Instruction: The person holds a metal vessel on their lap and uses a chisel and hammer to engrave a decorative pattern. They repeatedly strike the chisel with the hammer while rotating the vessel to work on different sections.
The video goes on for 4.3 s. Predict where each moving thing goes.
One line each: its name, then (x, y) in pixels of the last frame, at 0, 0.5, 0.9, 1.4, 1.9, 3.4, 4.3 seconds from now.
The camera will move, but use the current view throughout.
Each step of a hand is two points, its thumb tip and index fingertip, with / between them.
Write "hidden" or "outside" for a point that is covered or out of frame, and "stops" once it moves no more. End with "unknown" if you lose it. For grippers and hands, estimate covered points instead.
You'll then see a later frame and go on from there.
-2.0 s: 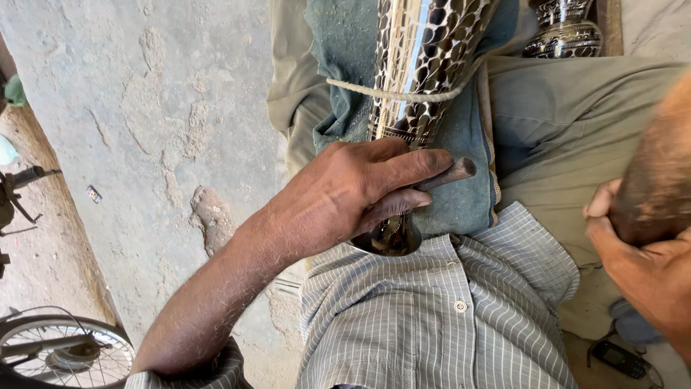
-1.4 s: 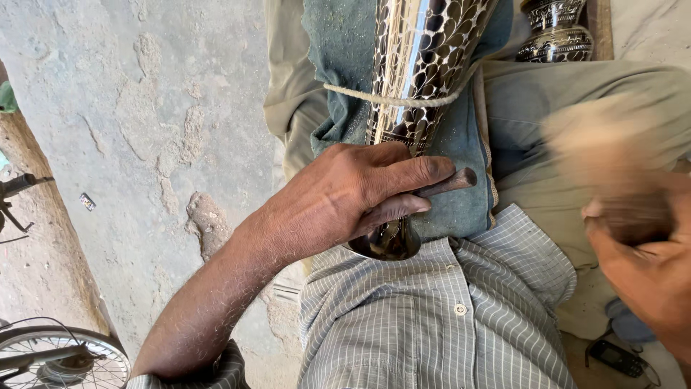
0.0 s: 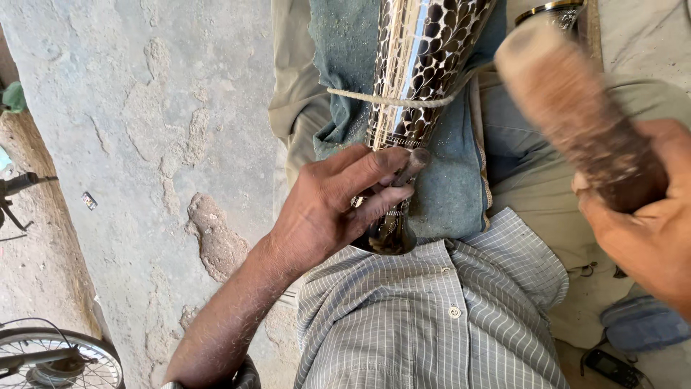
small metal chisel: (402, 176) (404, 172) (405, 174) (408, 177) (408, 179) (433, 177) (437, 180)
wooden mallet stick: (583, 119) (632, 109) (560, 134) (635, 129) (647, 148) (580, 152) (543, 178)
left hand: (406, 199)/(409, 154) (405, 203)/(410, 154) (401, 204)/(412, 157) (402, 207)/(416, 160) (401, 207)/(417, 160) (429, 198)/(437, 156) (430, 202)/(442, 161)
right hand: (578, 188)/(594, 159) (591, 174)/(592, 152) (584, 188)/(581, 164) (572, 197)/(579, 165) (586, 201)/(593, 170) (576, 222)/(590, 195) (564, 227)/(570, 209)

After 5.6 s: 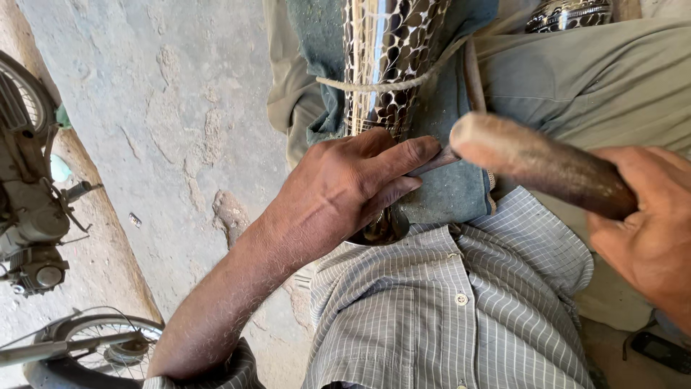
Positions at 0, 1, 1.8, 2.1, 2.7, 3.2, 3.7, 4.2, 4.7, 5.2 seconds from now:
tall engraved black metal vase: (385, 78) (387, 77) (383, 72) (381, 71) (380, 66) (439, 46) (364, 51) (368, 53) (372, 62) (345, 63)
small metal chisel: (425, 165) (436, 161) (409, 159) (405, 164) (399, 165) (277, 165) (336, 130) (396, 140) (406, 171) (376, 151)
wooden mallet stick: (546, 165) (544, 155) (651, 173) (652, 166) (548, 141) (484, 199) (533, 189) outside outside outside
left hand: (416, 190)/(437, 146) (421, 179)/(443, 139) (410, 183)/(429, 138) (404, 190)/(429, 145) (387, 187)/(404, 148) (294, 169)/(279, 153) (353, 150)/(348, 123) (391, 172)/(417, 127) (388, 194)/(441, 156) (370, 182)/(401, 140)
right hand: (585, 200)/(591, 184) (568, 192)/(580, 169) (585, 175)/(600, 165) (581, 174)/(599, 159) (579, 188)/(592, 172) (512, 245)/(508, 218) (521, 232)/(536, 218) (566, 259)/(597, 226) (608, 269)/(650, 252) (588, 253)/(620, 239)

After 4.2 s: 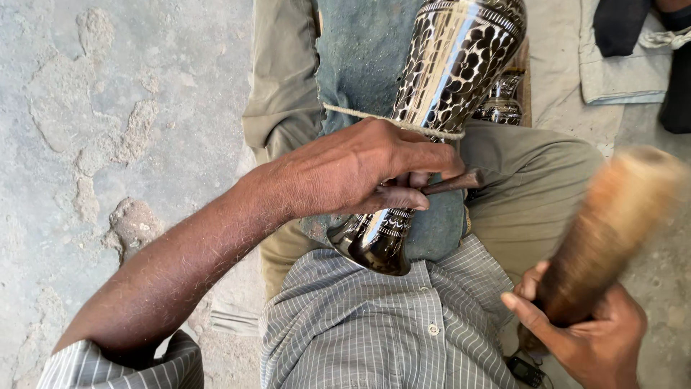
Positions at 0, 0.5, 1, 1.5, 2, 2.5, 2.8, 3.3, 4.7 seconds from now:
small metal chisel: (439, 187) (444, 213) (445, 194) (450, 204) (446, 211) (448, 204) (447, 201) (447, 199) (446, 194)
wooden mallet stick: (596, 244) (593, 279) (607, 284) (594, 282) (598, 270) (606, 302) (615, 287) (618, 294) (654, 289)
left hand: (429, 212)/(461, 180) (424, 231)/(476, 206) (433, 219)/(472, 190) (438, 227)/(483, 199) (427, 228)/(470, 199) (437, 222)/(479, 190) (435, 220)/(474, 185) (436, 217)/(481, 186) (434, 213)/(472, 177)
right hand: (518, 295)/(540, 271) (535, 303)/(562, 292) (530, 291)/(551, 281) (510, 311)/(530, 293) (517, 299)/(539, 286) (535, 293)/(554, 287) (545, 285)/(560, 281) (556, 280)/(571, 273) (584, 282)/(603, 279)

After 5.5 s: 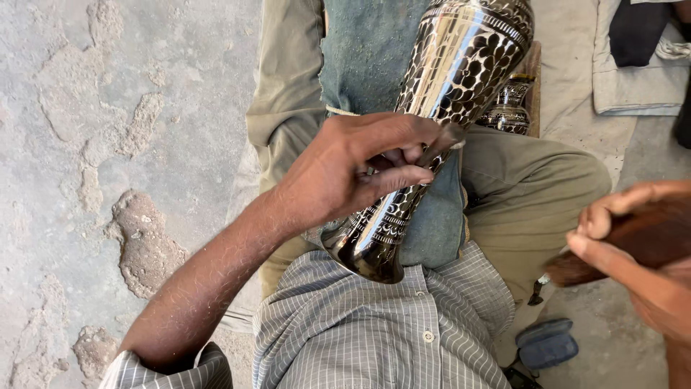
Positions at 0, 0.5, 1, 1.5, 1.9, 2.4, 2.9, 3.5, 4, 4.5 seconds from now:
small metal chisel: (432, 152) (436, 152) (436, 155) (435, 139) (433, 148) (432, 149) (433, 151) (434, 152) (452, 152) (454, 157)
wooden mallet stick: (639, 240) (643, 189) (561, 160) (657, 185) (559, 143) (568, 141) (643, 129) (646, 142) (629, 221) (639, 162)
left hand: (427, 178)/(428, 145) (426, 184)/(445, 137) (428, 185)/(443, 135) (427, 180)/(442, 131) (426, 179)/(439, 136) (426, 178)/(441, 132) (425, 180)/(443, 135) (426, 181)/(444, 135) (442, 182)/(462, 138) (443, 183)/(466, 138)
right hand: (589, 244)/(612, 214) (597, 189)/(604, 187) (600, 191)/(605, 163) (619, 184)/(619, 171) (610, 188)/(617, 155) (602, 193)/(603, 151) (608, 204)/(603, 161) (604, 193)/(608, 172) (603, 199)/(618, 197) (595, 200)/(605, 189)

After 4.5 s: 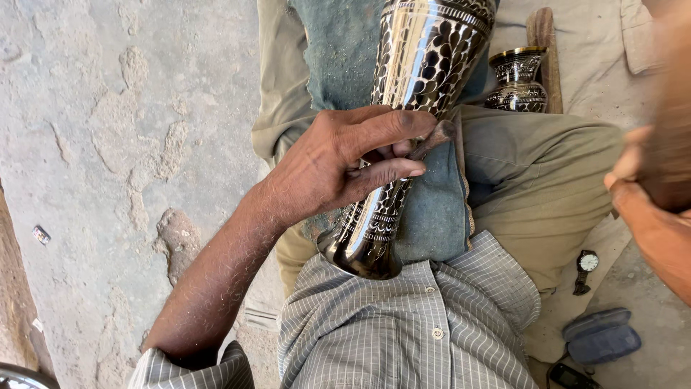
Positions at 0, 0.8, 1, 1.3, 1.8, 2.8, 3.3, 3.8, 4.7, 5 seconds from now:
small metal chisel: (425, 147) (386, 118) (387, 126) (399, 123) (402, 180) (427, 195) (433, 195) (423, 183) (433, 185) (430, 183)
wooden mallet stick: (669, 124) (685, 172) (602, 70) (666, 1) (527, 217) (625, 259) (608, 307) (612, 292) (641, 217) (633, 228)
left hand: (419, 175)/(435, 125) (389, 155)/(384, 112) (393, 160)/(389, 108) (397, 162)/(399, 110) (400, 202)/(403, 176) (415, 219)/(440, 178) (420, 217)/(448, 180) (409, 207)/(432, 172) (420, 206)/(456, 169) (418, 205)/(451, 163)
right hand: (620, 174)/(632, 160) (648, 152)/(649, 146) (640, 125)/(644, 111) (637, 131)/(643, 107) (500, 243)/(513, 221) (556, 258)/(568, 248) (567, 275)/(578, 257) (585, 276)/(610, 245) (582, 241)/(599, 220) (568, 226)/(586, 204)

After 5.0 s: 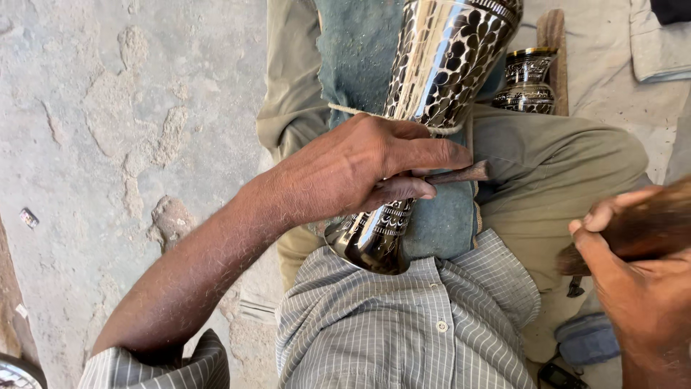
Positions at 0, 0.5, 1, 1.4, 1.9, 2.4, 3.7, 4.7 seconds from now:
small metal chisel: (448, 176) (445, 172) (445, 168) (439, 167) (436, 165) (435, 165) (440, 152) (449, 157)
wooden mallet stick: (642, 229) (669, 133) (580, 134) (625, 156) (660, 170) (659, 230) (647, 197) (650, 127)
left hand: (435, 198)/(470, 157) (430, 196)/(465, 153) (429, 196)/(457, 152) (427, 195)/(458, 145) (428, 192)/(457, 144) (427, 197)/(451, 153) (428, 187)/(451, 132) (436, 187)/(464, 136)
right hand: (577, 225)/(596, 204) (564, 207)/(583, 177) (562, 201)/(575, 167) (595, 215)/(611, 192) (620, 218)/(636, 212) (617, 216)/(626, 220) (595, 198)/(623, 186) (595, 190)/(610, 175)

